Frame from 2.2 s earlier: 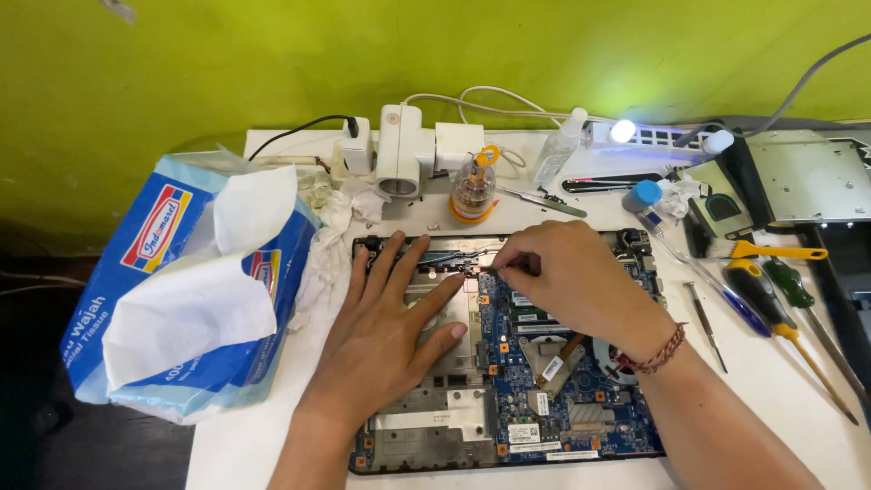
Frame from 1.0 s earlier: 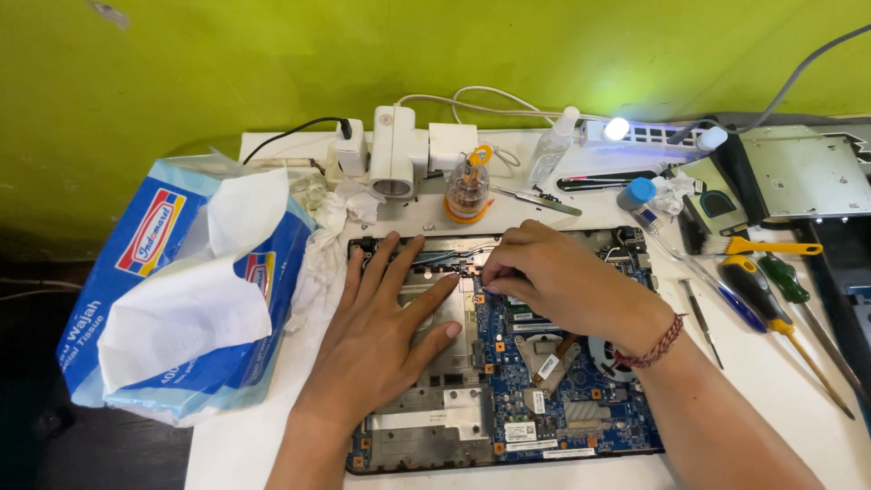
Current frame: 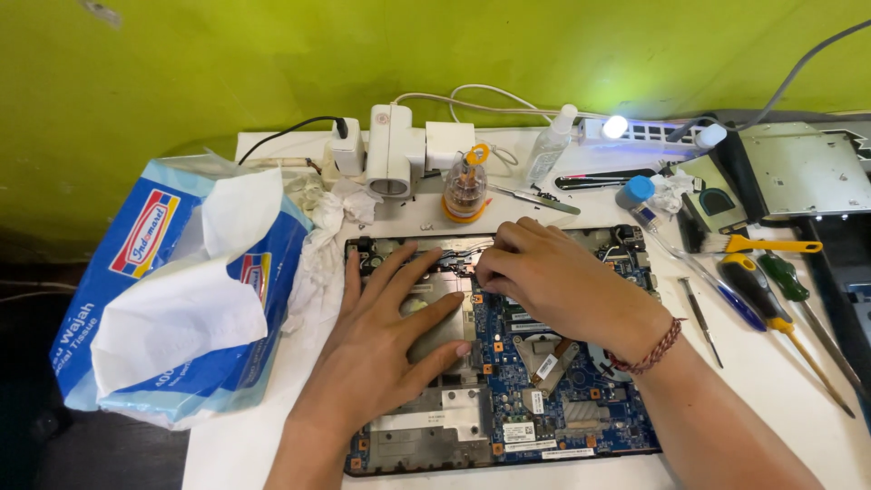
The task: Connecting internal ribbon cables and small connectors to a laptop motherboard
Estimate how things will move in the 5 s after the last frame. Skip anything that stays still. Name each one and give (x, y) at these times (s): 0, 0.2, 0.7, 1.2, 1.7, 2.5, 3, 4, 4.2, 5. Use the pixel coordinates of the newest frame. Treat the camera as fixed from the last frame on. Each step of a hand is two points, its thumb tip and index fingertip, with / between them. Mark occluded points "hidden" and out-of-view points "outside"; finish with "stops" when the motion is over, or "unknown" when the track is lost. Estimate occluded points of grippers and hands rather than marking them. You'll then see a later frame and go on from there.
thin white antenna wire: (471, 252) (471, 252) (471, 252) (471, 252) (471, 252) (471, 252) (487, 244) (486, 243) (487, 235) (448, 271)
thin black antenna wire: (456, 257) (456, 257) (456, 257) (456, 257) (456, 257) (456, 257) (488, 248) (488, 248) (480, 239) (451, 272)
left hand: (465, 346)/(459, 302) (472, 350)/(464, 303) (478, 352)/(475, 298) (475, 353)/(475, 297) (479, 351)/(476, 297) (479, 350)/(477, 300) (487, 348)/(487, 296) (393, 280)/(393, 261) (369, 272)/(380, 254) (381, 271)/(388, 275)
right hand: (485, 285)/(489, 284) (484, 285)/(488, 286) (482, 285)/(485, 286) (487, 287)/(486, 286) (480, 287)/(488, 286) (479, 286)/(487, 287) (528, 242)/(525, 245) (528, 247)/(538, 254) (530, 239)/(514, 234) (466, 272)/(467, 270)

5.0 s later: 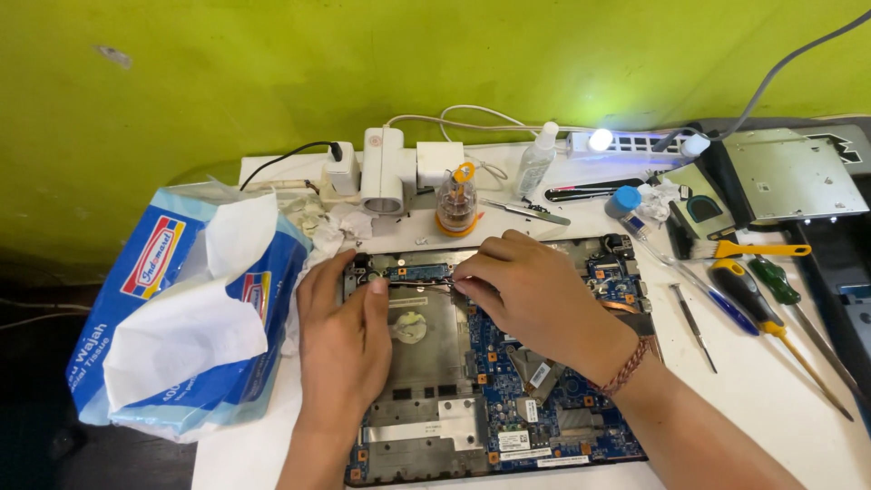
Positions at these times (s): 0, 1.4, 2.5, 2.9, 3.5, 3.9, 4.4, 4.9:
thin white antenna wire: (442, 283) (440, 282) (440, 285) (442, 287) (443, 283) (425, 341) (388, 401) (388, 401)
thin black antenna wire: (445, 284) (442, 282) (440, 285) (444, 287) (444, 283) (455, 286) (462, 290) (461, 297)
left hand: (376, 285)/(385, 289) (383, 289)/(382, 283) (391, 292)/(396, 285) (387, 289)/(392, 283) (372, 283)/(380, 276) (380, 290)/(396, 281) (384, 310)/(383, 298) (388, 310)/(385, 284)
right hand: (458, 285)/(461, 283) (464, 276)/(461, 278) (458, 292)/(460, 282) (462, 296)/(461, 290) (467, 290)/(468, 280) (422, 368)/(420, 364) (469, 305)/(483, 291) (479, 304)/(483, 300)

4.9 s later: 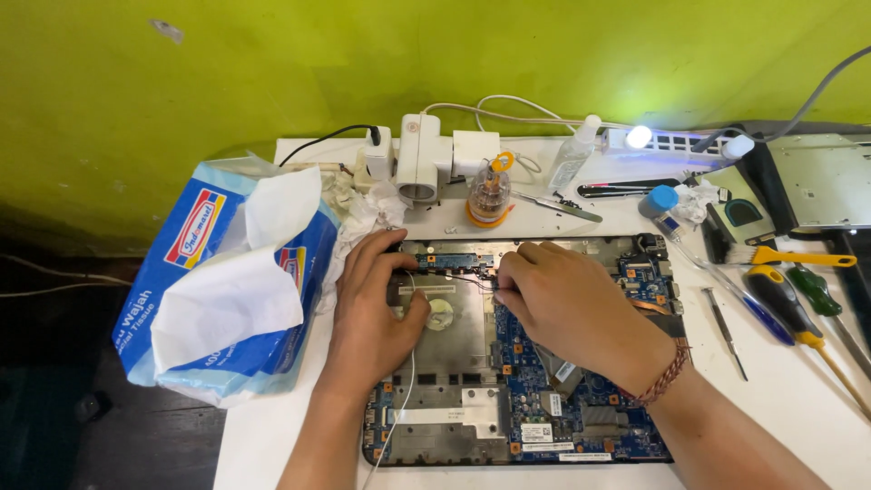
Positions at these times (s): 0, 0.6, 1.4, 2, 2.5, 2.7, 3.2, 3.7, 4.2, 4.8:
thin black antenna wire: (490, 287) (482, 286) (469, 276) (435, 269) stops
right hand: (507, 295)/(511, 291) (497, 290)/(503, 288) (477, 287)/(464, 273) (439, 272)/(451, 266) (429, 260)/(431, 257) (427, 267)/(434, 261) (430, 276)/(437, 270) (433, 271)/(443, 270) stops

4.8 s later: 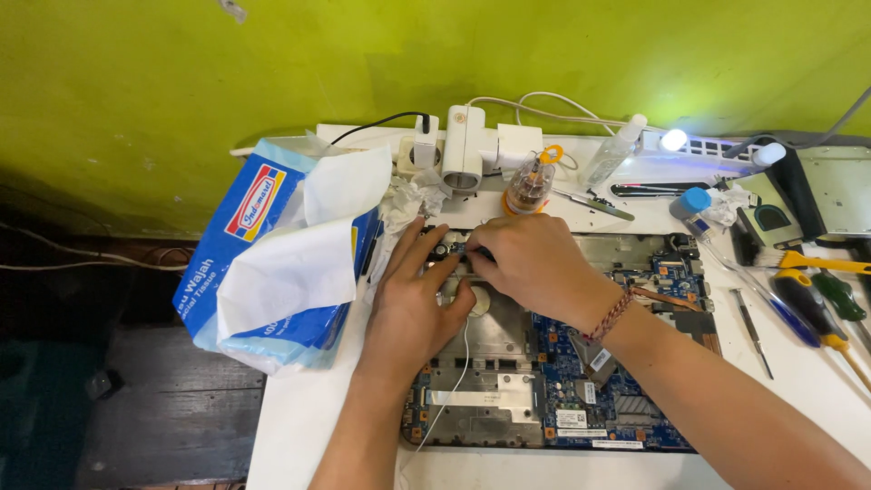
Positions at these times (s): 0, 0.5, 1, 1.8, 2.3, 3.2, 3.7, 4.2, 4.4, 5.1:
thin white antenna wire: (464, 370) (470, 368) (478, 367) (517, 349) (534, 345) stops
thin black antenna wire: (470, 259) (470, 258) (471, 259) (472, 260) (494, 258) stops
left hand: (462, 278)/(459, 255) (461, 279)/(460, 259) (462, 279)/(455, 258) (464, 280)/(459, 259) (471, 281)/(465, 257) (475, 282)/(473, 262) (477, 285)/(474, 261) (480, 287)/(474, 259) stops
right hand: (473, 261)/(480, 254) (475, 260)/(484, 255) (475, 258)/(484, 255) (479, 258)/(484, 256) (504, 258)/(500, 259) (492, 260)/(497, 260) (493, 259)/(499, 256) (496, 263)/(498, 257) (492, 265)/(496, 262) (498, 258)/(499, 250)

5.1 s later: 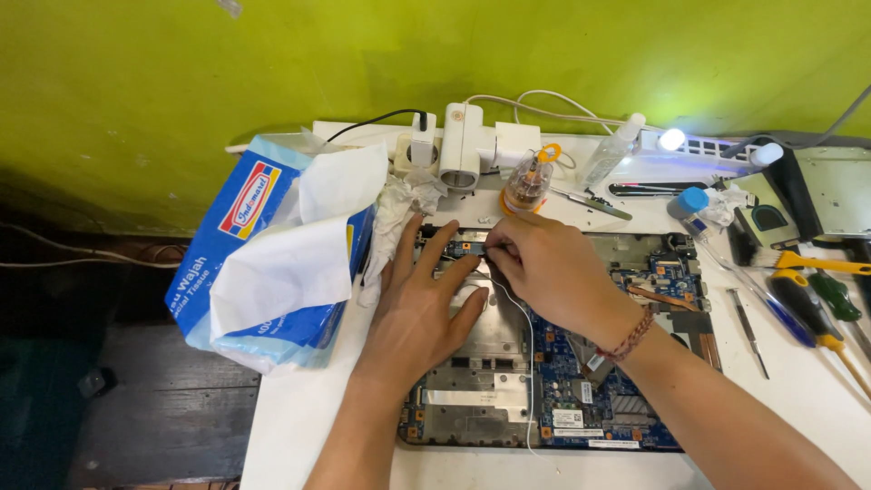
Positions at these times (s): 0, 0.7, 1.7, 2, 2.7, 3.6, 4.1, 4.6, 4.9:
thin black antenna wire: (489, 256) (497, 255) (497, 255) (517, 254) (510, 254) (511, 252) (520, 259) stops
left hand: (481, 292)/(475, 263) (487, 295)/(485, 265) (492, 295)/(484, 266) (496, 298)/(485, 265) (501, 301)/(498, 268) (499, 298)/(499, 272) (501, 301)/(500, 270) (507, 308)/(506, 263) (516, 315)/(514, 269)
right hand: (496, 257)/(497, 249) (503, 259)/(509, 258) (507, 255)/(510, 251) (527, 257)/(527, 254) (518, 254)/(514, 251) (518, 246)/(522, 243) (530, 261)/(530, 264) (532, 263)/(532, 266) (543, 259)/(541, 265)

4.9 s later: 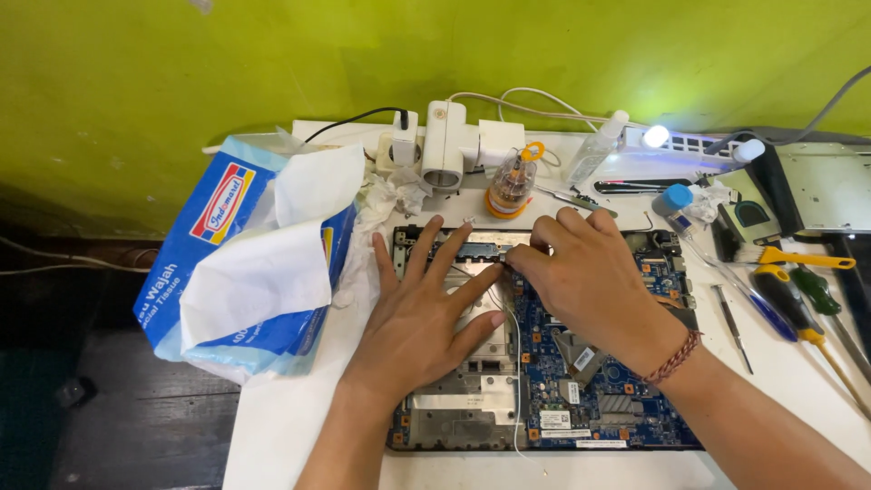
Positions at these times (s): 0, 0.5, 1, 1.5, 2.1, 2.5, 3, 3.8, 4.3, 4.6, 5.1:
thin black antenna wire: (508, 261) (507, 260) (510, 262) (521, 263) (521, 265) (559, 277) (575, 304) (558, 326) stops
left hand: (502, 317)/(500, 270) (502, 316)/(500, 271) (501, 317)/(503, 272) (513, 327)/(509, 262) (511, 324)/(512, 265) (515, 326)/(511, 268) (497, 308)/(494, 277) (538, 329)/(542, 286) (543, 322)/(541, 287) (544, 324)/(540, 286) (545, 338)/(540, 286)
right hand: (529, 259)/(527, 266) (525, 258)/(526, 265) (528, 257)/(535, 272) (533, 262)/(535, 270) (557, 262)/(552, 276) (595, 281)/(572, 277) (616, 328)/(609, 319) (563, 375)/(574, 380) (563, 381)/(573, 388) (550, 390)/(559, 395) (558, 401)/(557, 392)

